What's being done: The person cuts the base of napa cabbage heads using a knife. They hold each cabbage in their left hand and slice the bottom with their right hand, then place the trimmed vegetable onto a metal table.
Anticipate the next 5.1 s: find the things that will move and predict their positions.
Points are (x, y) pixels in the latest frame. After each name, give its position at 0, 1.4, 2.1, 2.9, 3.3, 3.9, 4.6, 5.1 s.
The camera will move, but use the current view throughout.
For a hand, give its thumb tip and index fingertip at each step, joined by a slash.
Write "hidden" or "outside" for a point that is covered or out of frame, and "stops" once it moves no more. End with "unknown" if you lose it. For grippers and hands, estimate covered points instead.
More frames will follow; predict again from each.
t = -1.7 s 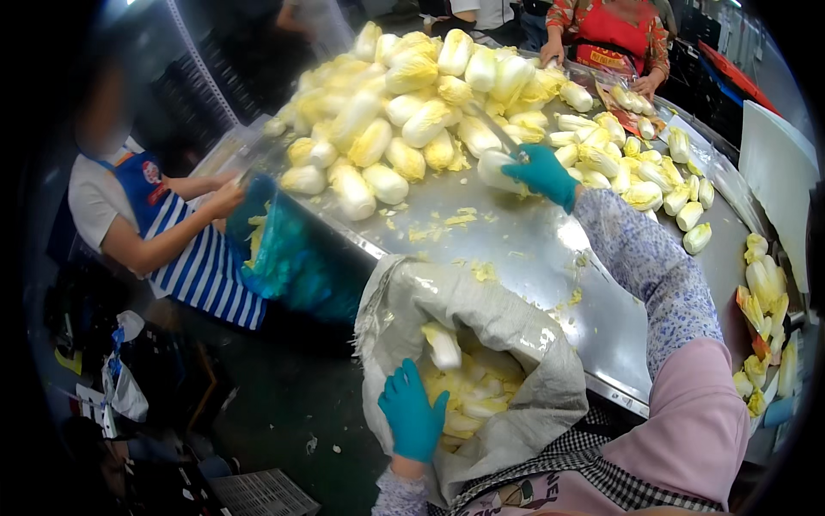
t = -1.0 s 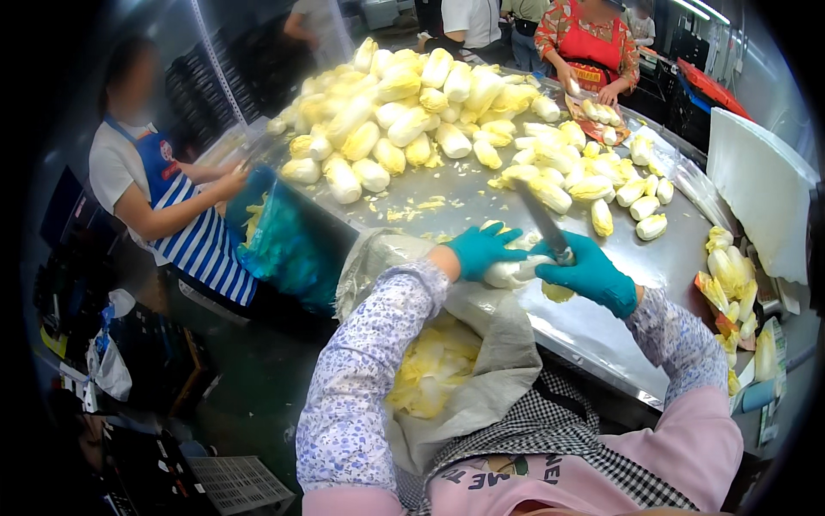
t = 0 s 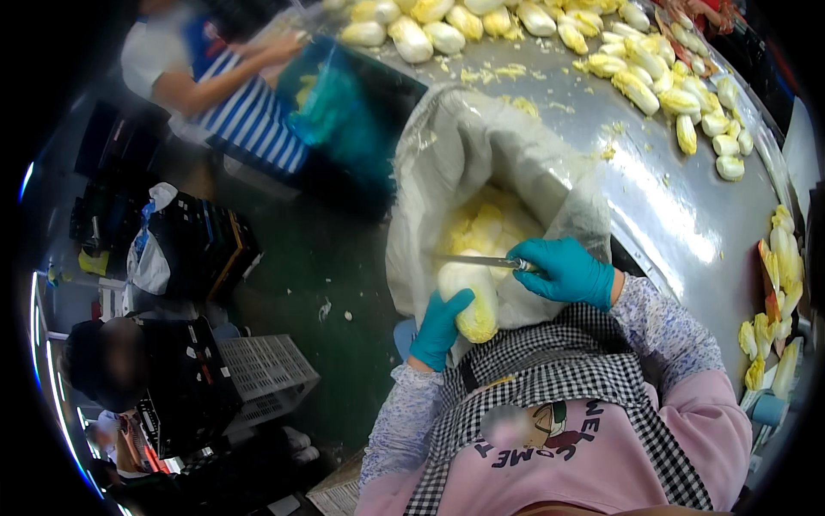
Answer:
steel kitchen knife: (490, 262) (506, 301) (523, 262) (503, 214) (487, 218) (470, 224) (492, 218) (467, 212)
pale napa cabbage head: (468, 299) (475, 325) (474, 291) (463, 277) (479, 273) (475, 265) (471, 257) (465, 249)
left hand: (468, 291)/(473, 271) (481, 325)/(478, 304) (471, 294)/(467, 266) (431, 257)/(458, 248) (472, 257)/(470, 245) (449, 242)/(469, 231) (458, 236)/(466, 228) (453, 241)/(449, 223)
right hand: (522, 276)/(516, 258) (527, 312)/(529, 301) (512, 296)/(504, 244) (504, 243)/(507, 200) (490, 251)/(489, 235) (484, 255)/(475, 223) (500, 239)/(507, 228) (476, 242)/(475, 193)

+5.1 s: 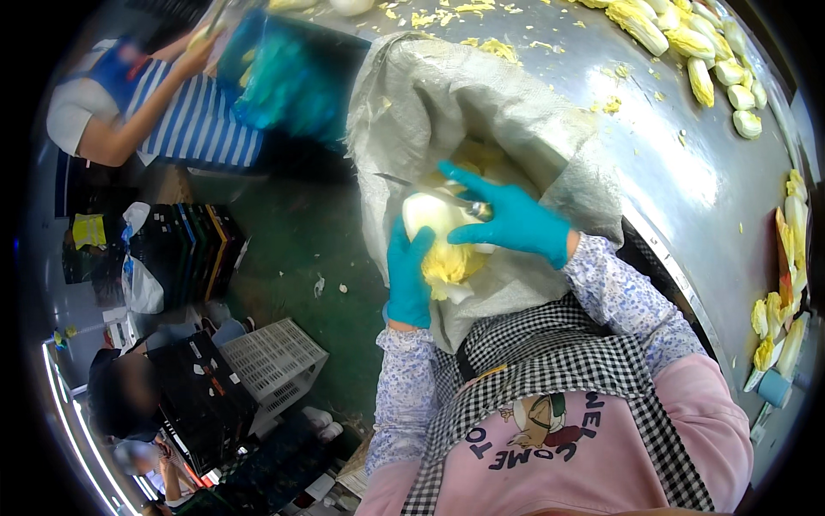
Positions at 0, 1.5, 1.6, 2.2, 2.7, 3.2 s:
steel kitchen knife: (438, 195) (439, 209) (436, 213) (460, 193) (440, 216) (440, 228)
pale napa cabbage head: (442, 239) (447, 242) (449, 244) (445, 240) (445, 257) (450, 269)
left hand: (427, 230)/(420, 203) (434, 242)/(431, 209) (442, 245)/(435, 210) (435, 231)/(433, 207) (414, 248)/(439, 220) (447, 266)/(449, 235)
right hand: (453, 233)/(445, 168) (458, 253)/(446, 190) (464, 252)/(447, 198) (477, 222)/(465, 181) (455, 261)/(450, 214) (467, 268)/(454, 229)

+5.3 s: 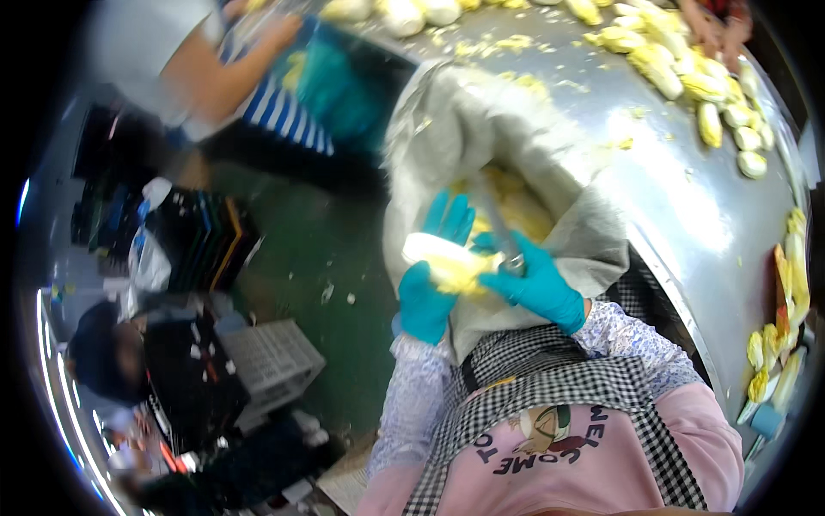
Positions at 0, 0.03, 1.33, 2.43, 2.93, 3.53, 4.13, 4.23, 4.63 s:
steel kitchen knife: (496, 226) (495, 245) outside (498, 235) (473, 306) (517, 299) (552, 292) (547, 294) (518, 260)
pale napa cabbage head: hidden hidden (549, 7) (471, 276) (473, 317) (477, 344) (464, 330) (460, 325) (472, 279)
left hand: (419, 264)/(443, 205) (423, 258)/(450, 204) (447, 183)/(457, 179) (492, 284)/(477, 254) (494, 328)/(473, 295) (495, 345)/(480, 311) (484, 360)/(461, 305) (486, 350)/(457, 294) (453, 277)/(458, 255)
right hand: (480, 285)/(478, 247) (479, 288)/(479, 242) outside (536, 266)/(531, 241) (524, 309)/(523, 293) (530, 319)/(532, 305) (552, 303)/(553, 297) (540, 308)/(540, 297) (482, 279)/(479, 234)

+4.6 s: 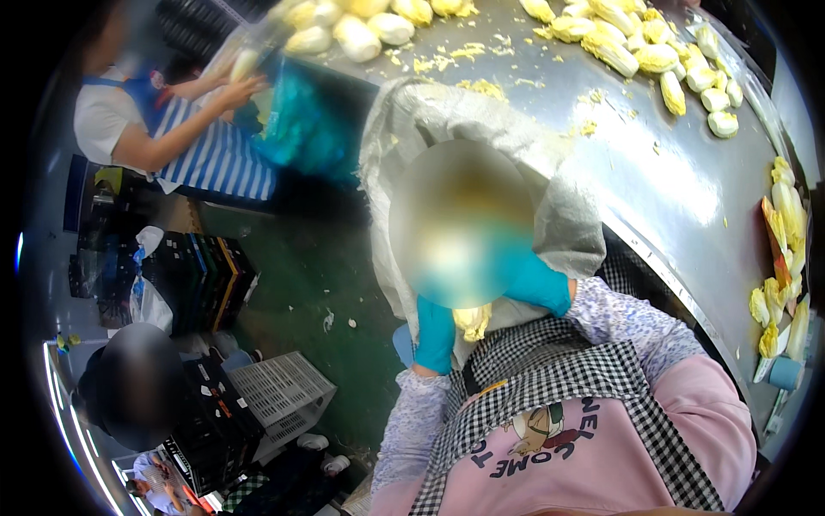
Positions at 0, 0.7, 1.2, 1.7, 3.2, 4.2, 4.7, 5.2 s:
steel kitchen knife: (502, 257) (450, 211) (476, 175) (460, 203) (479, 197) (477, 222) (462, 216) (487, 195)
pale napa cabbage head: (459, 281) (458, 273) (449, 258) (452, 262) (457, 260) (459, 267) (467, 273) (455, 266)
left hand: (441, 280)/(445, 259) (427, 252)/(459, 243) (442, 260)/(433, 244) (448, 266)/(432, 240) (429, 255)/(444, 240) (456, 264)/(433, 242) (446, 262)/(449, 245) (457, 266)/(435, 239)
right hand: (468, 279)/(461, 237) (462, 249)/(459, 233) (470, 208)/(475, 189) (460, 247)/(451, 224) (472, 234)/(482, 214) (470, 256)/(468, 218) (464, 254)/(462, 239) (486, 223)/(493, 213)

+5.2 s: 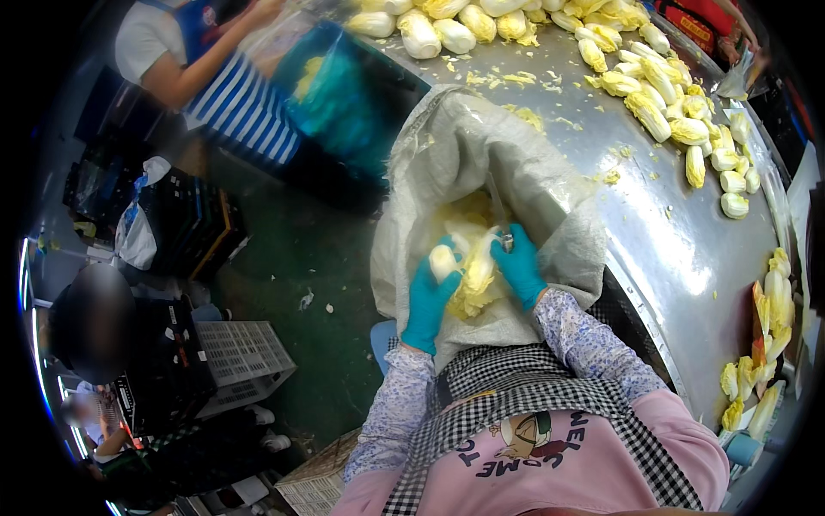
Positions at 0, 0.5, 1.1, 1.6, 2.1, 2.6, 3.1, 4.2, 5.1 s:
steel kitchen knife: (499, 217) (482, 222) (464, 241) (468, 246) (473, 243) (491, 225) (493, 238) (504, 216) (496, 238)
pale napa cabbage head: (454, 275) (443, 284) (449, 282) (449, 292) (452, 289) (445, 295) (437, 285) (426, 285) (461, 289)
left hand: (458, 274)/(443, 244) (431, 266)/(441, 247) (440, 266)/(440, 250) (436, 257)/(432, 259) (427, 257)/(435, 256) (428, 263)/(451, 260) (434, 280)/(435, 239) (397, 271)/(420, 242) (437, 262)/(465, 268)
right hand: (492, 242)/(500, 235) (477, 259)/(475, 248) (465, 276)/(464, 266) (469, 286)/(465, 280) (472, 292)/(468, 277) (481, 271)/(478, 262) (485, 274)/(480, 267) (487, 255)/(499, 236) (487, 273)/(484, 273)

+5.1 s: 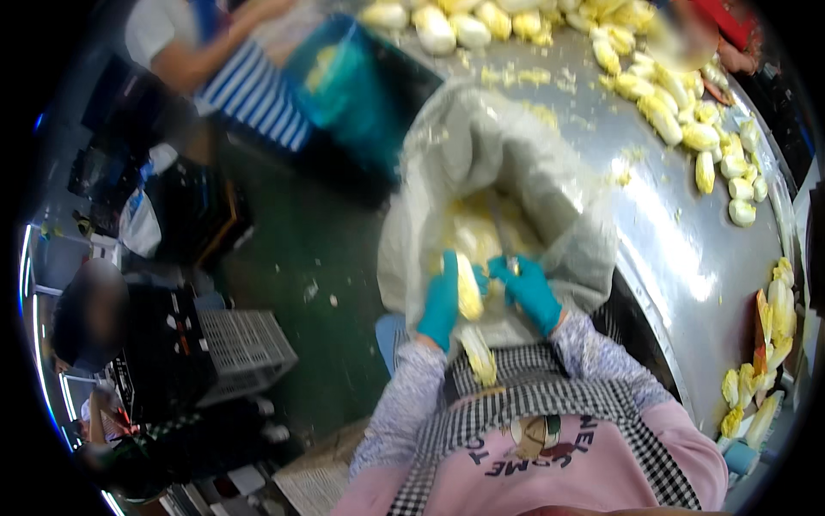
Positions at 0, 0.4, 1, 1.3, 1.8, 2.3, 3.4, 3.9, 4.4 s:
steel kitchen knife: (503, 235) (481, 252) (466, 250) (475, 236) (497, 285) (508, 304) hidden (535, 36) (519, 189)
pale napa cabbage head: (467, 285) (469, 292) (470, 303) hidden hidden hidden hidden hidden hidden
large napa cabbage head: (433, 28) (433, 28) (433, 28) (433, 28) (433, 28) (433, 28) (426, 30) (512, 69) (475, 249)
left hand: (444, 258)/(471, 265) (458, 267)/(468, 268) (458, 273)/(463, 277) (434, 265)/(426, 263) (449, 348)/(470, 325) (453, 273)/(448, 260) (390, 335)/(406, 323) (480, 149)/(464, 67) (494, 262)/(473, 223)
right hand: (493, 270)/(490, 270) (474, 281)/(476, 279) (462, 281)/(468, 277) (468, 268)/(483, 259) (510, 309)/(519, 297) (519, 345)/(521, 342) (425, 50)/(443, 29) (533, 63)/(540, 87) (529, 229)/(529, 238)

